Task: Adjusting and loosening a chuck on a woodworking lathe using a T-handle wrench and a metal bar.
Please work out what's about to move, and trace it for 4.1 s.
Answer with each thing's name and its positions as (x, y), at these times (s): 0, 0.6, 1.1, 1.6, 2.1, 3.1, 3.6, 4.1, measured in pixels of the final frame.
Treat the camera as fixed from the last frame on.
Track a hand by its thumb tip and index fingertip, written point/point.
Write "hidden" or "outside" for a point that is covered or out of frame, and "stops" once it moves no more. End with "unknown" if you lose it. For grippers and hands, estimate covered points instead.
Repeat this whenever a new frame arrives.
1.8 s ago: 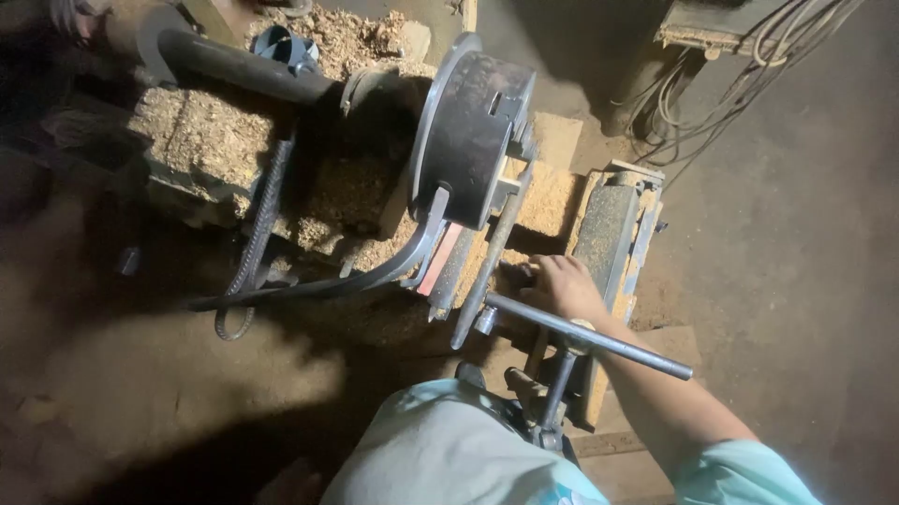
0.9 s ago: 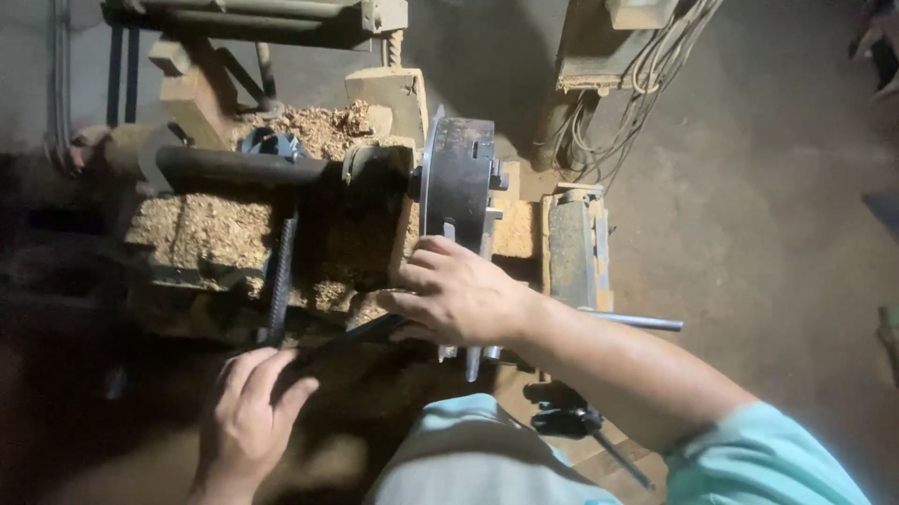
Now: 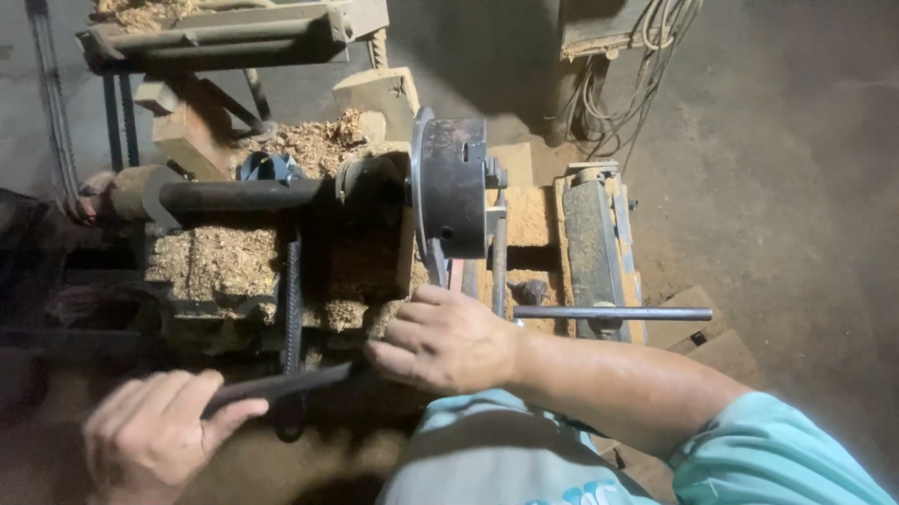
long bent steel bar (chuck wrench): (323, 377) (291, 340) (274, 231) (246, 247) (334, 373) (226, 324) (227, 310) (274, 189)
left hand: (266, 402)/(217, 391) (253, 358)/(149, 323) (204, 207)/(137, 136) (144, 215)/(135, 158) (296, 426)/(262, 361) (52, 340)/(44, 266) unknown
right hand: (381, 349)/(378, 349) (391, 330)/(379, 317) (361, 306)/(390, 290) (380, 297)/(383, 268) (367, 356)/(418, 320) (372, 348)/(415, 326) (383, 347)/(409, 323) (389, 285)/(402, 277)

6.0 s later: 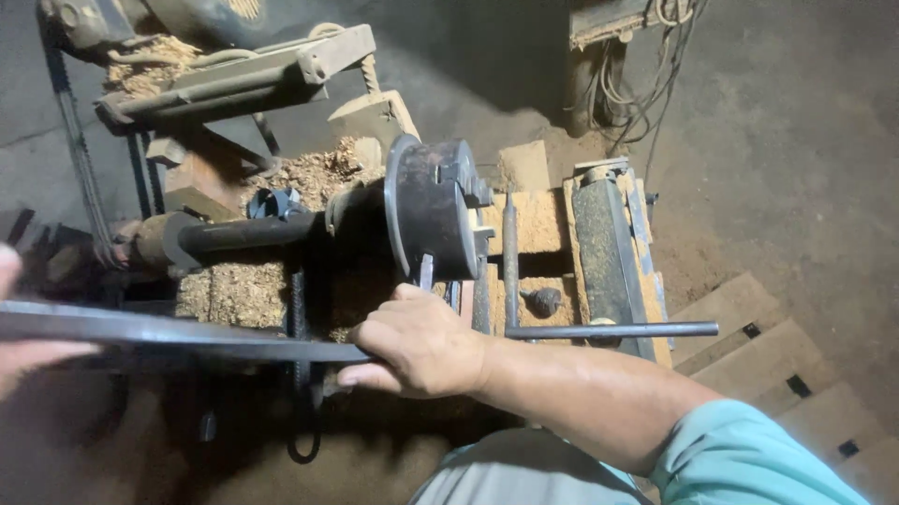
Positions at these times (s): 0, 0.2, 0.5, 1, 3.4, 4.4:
long bent steel bar (chuck wrench): (211, 341) (216, 260) (243, 263) (255, 331) (249, 335) (285, 445)
right hand: (344, 387)/(368, 352) (347, 356)/(365, 330) (340, 342)/(362, 323) (330, 361)/(383, 336) (322, 366)/(379, 348) (333, 430)/(352, 417)

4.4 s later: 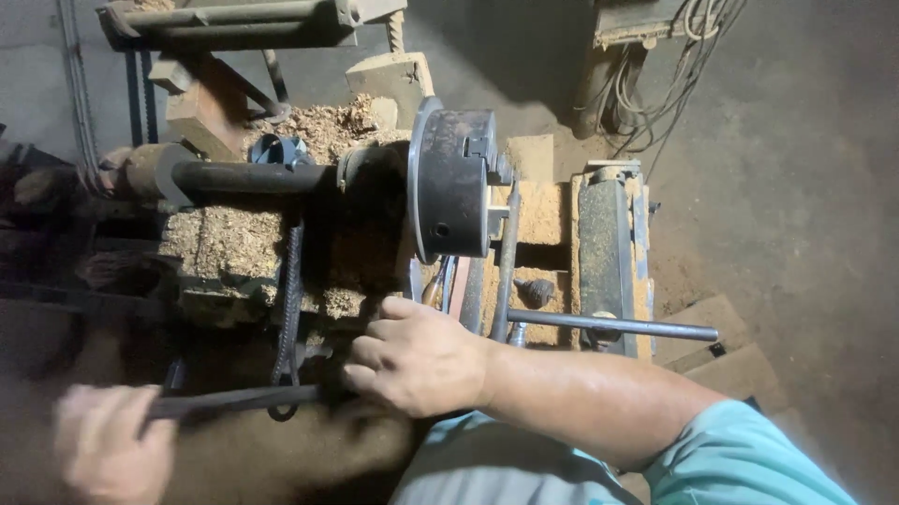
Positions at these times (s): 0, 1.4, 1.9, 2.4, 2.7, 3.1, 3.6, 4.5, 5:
long bent steel bar (chuck wrench): (281, 396) (244, 226) (329, 358) (347, 336) (350, 342) (381, 320) (377, 323) (361, 334) (361, 334)
right hand: (346, 383)/(363, 372) (353, 296)/(382, 280) (343, 313)/(398, 300) (344, 314)/(386, 306) (339, 322)/(376, 309) (488, 235)/(482, 229) (609, 259)/(610, 246) (550, 300)/(544, 287) (537, 302)/(544, 274)

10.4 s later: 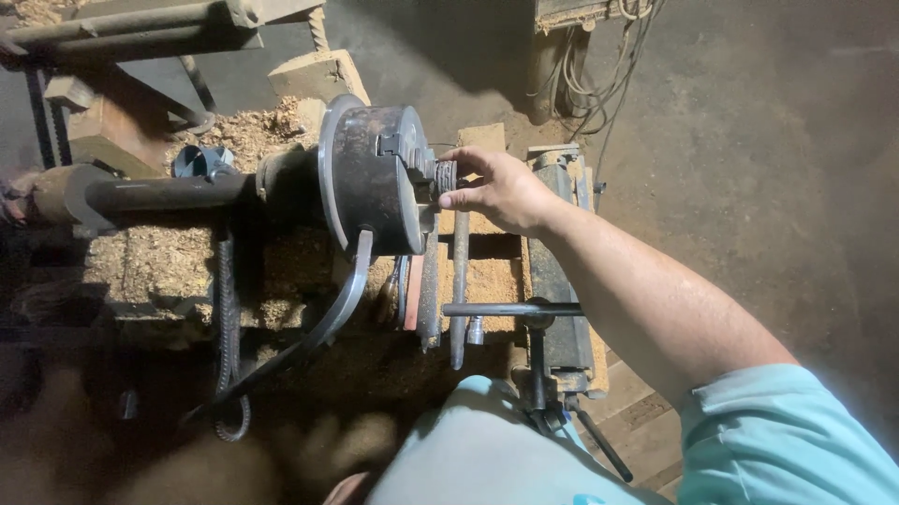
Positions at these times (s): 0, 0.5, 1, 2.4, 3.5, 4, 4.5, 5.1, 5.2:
long bent steel bar (chuck wrench): (312, 341) (312, 341) (312, 341) (296, 356) (311, 334) hidden hidden (564, 283) (561, 289)
right hand: (441, 198)/(448, 154) (444, 199)/(452, 156) (443, 208)/(443, 162) (424, 208)/(426, 167) (421, 212)/(420, 173) (436, 208)/(440, 159) (465, 197)/(457, 160) (429, 211)/(428, 165) (431, 210)/(429, 163)

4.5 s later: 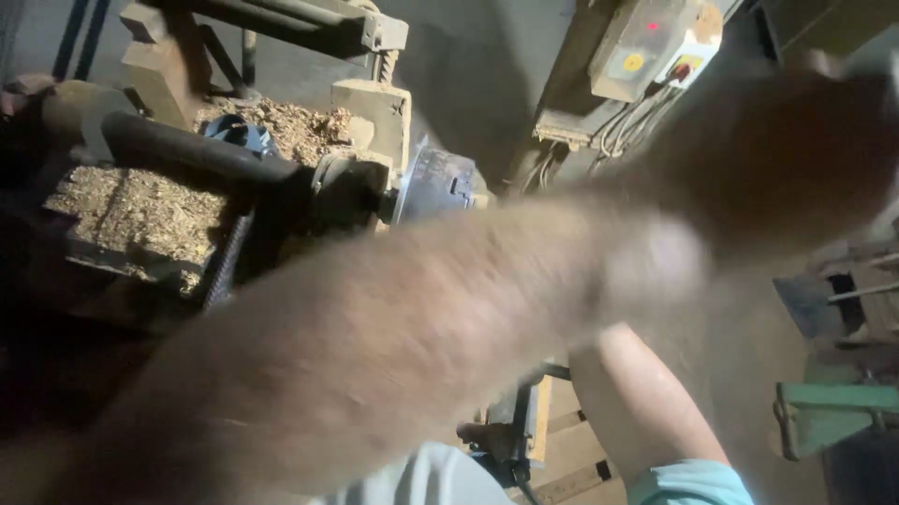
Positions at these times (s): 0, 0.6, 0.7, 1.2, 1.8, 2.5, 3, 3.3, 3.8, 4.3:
long bent steel bar (chuck wrench): hidden (544, 347) (542, 352) (503, 383) (573, 407) (585, 410) (422, 184) (383, 171) (376, 171) (420, 151)
left hand: (873, 171)/(871, 166) (712, 368)/(792, 347) (715, 370)/(790, 353) (670, 429)/(711, 430) (594, 430)/(553, 393) (617, 433)/(565, 405) (506, 223)/(498, 264) (441, 177)/(450, 221) (427, 170)/(440, 215) (506, 162)/(490, 208)

